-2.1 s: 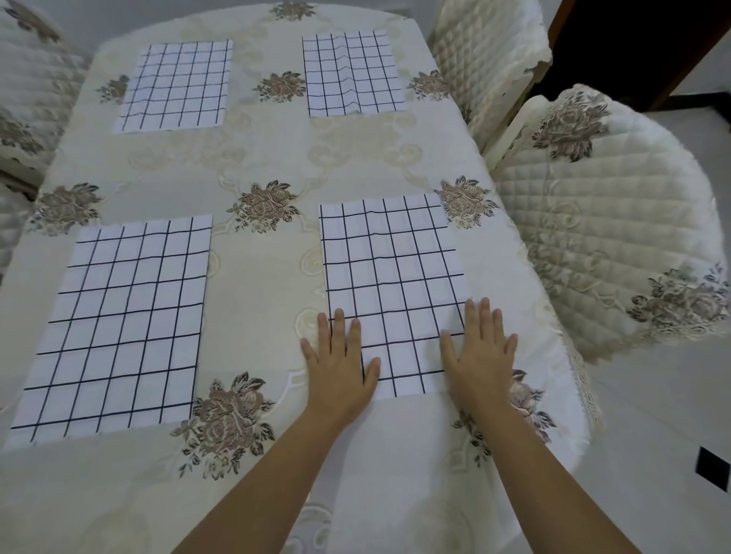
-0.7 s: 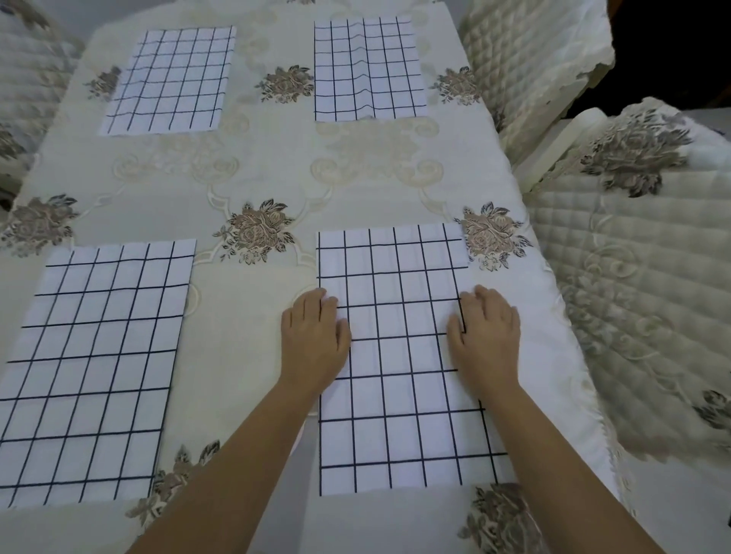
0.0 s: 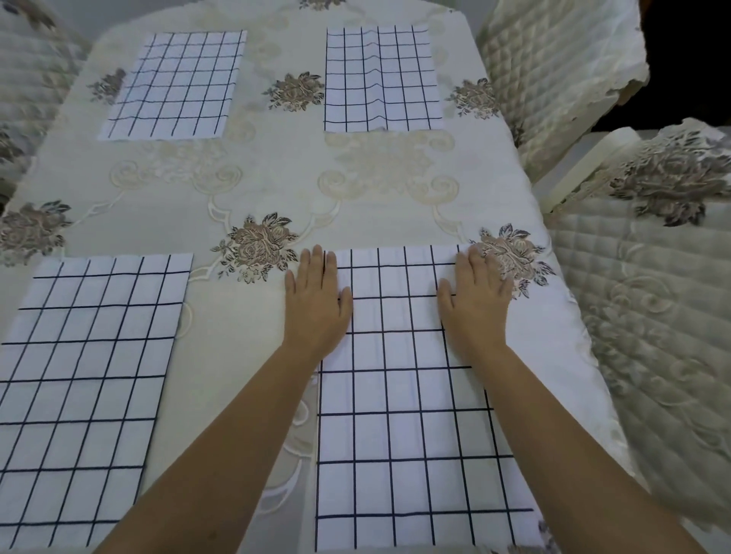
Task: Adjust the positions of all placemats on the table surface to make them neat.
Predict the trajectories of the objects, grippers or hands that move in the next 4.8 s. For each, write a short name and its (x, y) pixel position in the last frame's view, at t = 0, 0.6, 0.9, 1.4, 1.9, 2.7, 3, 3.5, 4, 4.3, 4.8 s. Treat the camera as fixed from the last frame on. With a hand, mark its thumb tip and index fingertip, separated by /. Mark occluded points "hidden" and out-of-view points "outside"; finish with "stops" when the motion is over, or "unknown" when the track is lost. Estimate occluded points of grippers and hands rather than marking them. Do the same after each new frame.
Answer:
left hand: (347, 286)/(330, 254) (316, 293)/(301, 258) (324, 372)/(307, 318) (322, 521)/(310, 430) outside/(314, 457) outside/(314, 459) outside/(314, 458) outside/(309, 456) outside/(95, 490) (19, 550)/outside outside
right hand: (445, 278)/(457, 255) (479, 276)/(494, 247) (461, 356)/(484, 316) (477, 493)/(511, 445) (477, 545)/(510, 472) (479, 536)/(511, 475) (478, 535)/(511, 474) (480, 533)/(511, 471) outside/(367, 470) outside/(213, 481) outside/(153, 478)

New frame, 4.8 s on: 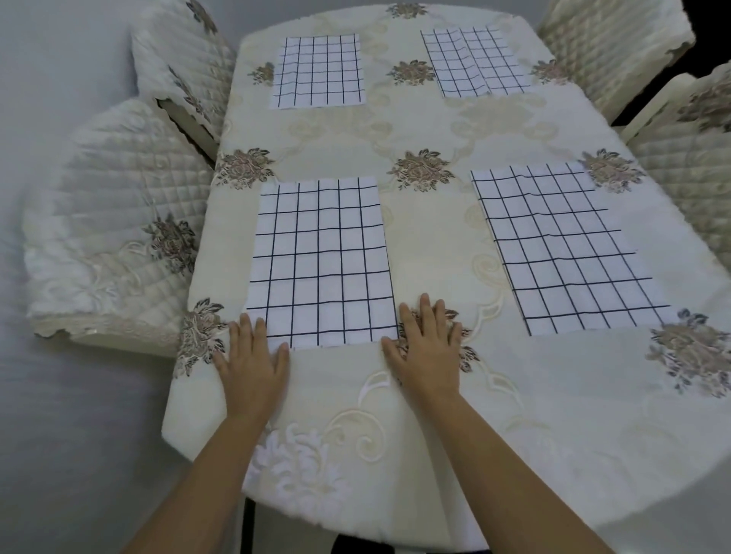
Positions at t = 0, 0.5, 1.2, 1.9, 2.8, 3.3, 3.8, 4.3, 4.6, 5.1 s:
white grid-patterned placemat: (320, 256) (321, 257) (321, 259) (322, 260) (323, 258) (327, 268) (325, 274) (328, 277) (326, 270) (322, 263)
left hand: (282, 344)/(256, 318) (282, 350)/(258, 320) (263, 345)/(247, 319) (263, 346)/(249, 324) (317, 267)/(311, 248) (317, 221)/(314, 212) (298, 214)/(286, 212) (292, 196)/(281, 174) (289, 198)/(279, 186) (270, 250)/(256, 234)
right hand: (389, 338)/(403, 301) (392, 337)/(402, 306) (386, 339)/(393, 309) (391, 338)/(397, 305) (328, 263)/(333, 244) (340, 215)/(343, 209) (379, 195)/(383, 182) (364, 190)/(371, 166) (370, 192)/(376, 172) (393, 231)/(401, 210)

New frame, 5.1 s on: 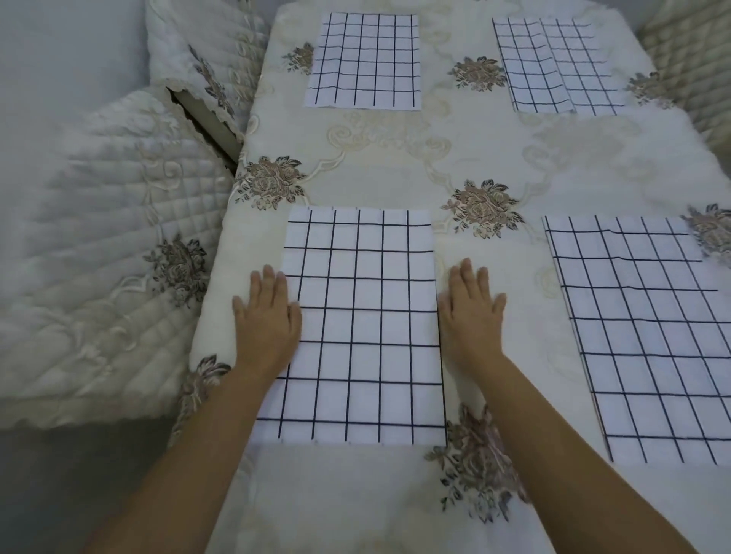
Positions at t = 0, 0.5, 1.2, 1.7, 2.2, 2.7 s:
white grid-patterned placemat: (658, 327) (658, 327) (658, 327) (645, 327) (645, 326) (634, 322)
left hand: (295, 300)/(279, 273) (298, 374)/(292, 334) (555, 433)/(550, 409) (623, 392)/(597, 365) (632, 365)/(614, 344) (608, 332)/(570, 294)
right hand: (446, 291)/(457, 263) (428, 384)/(431, 343) (632, 416)/(619, 382) (652, 391)/(635, 351) (714, 368)/(692, 353) (712, 334)/(711, 301)

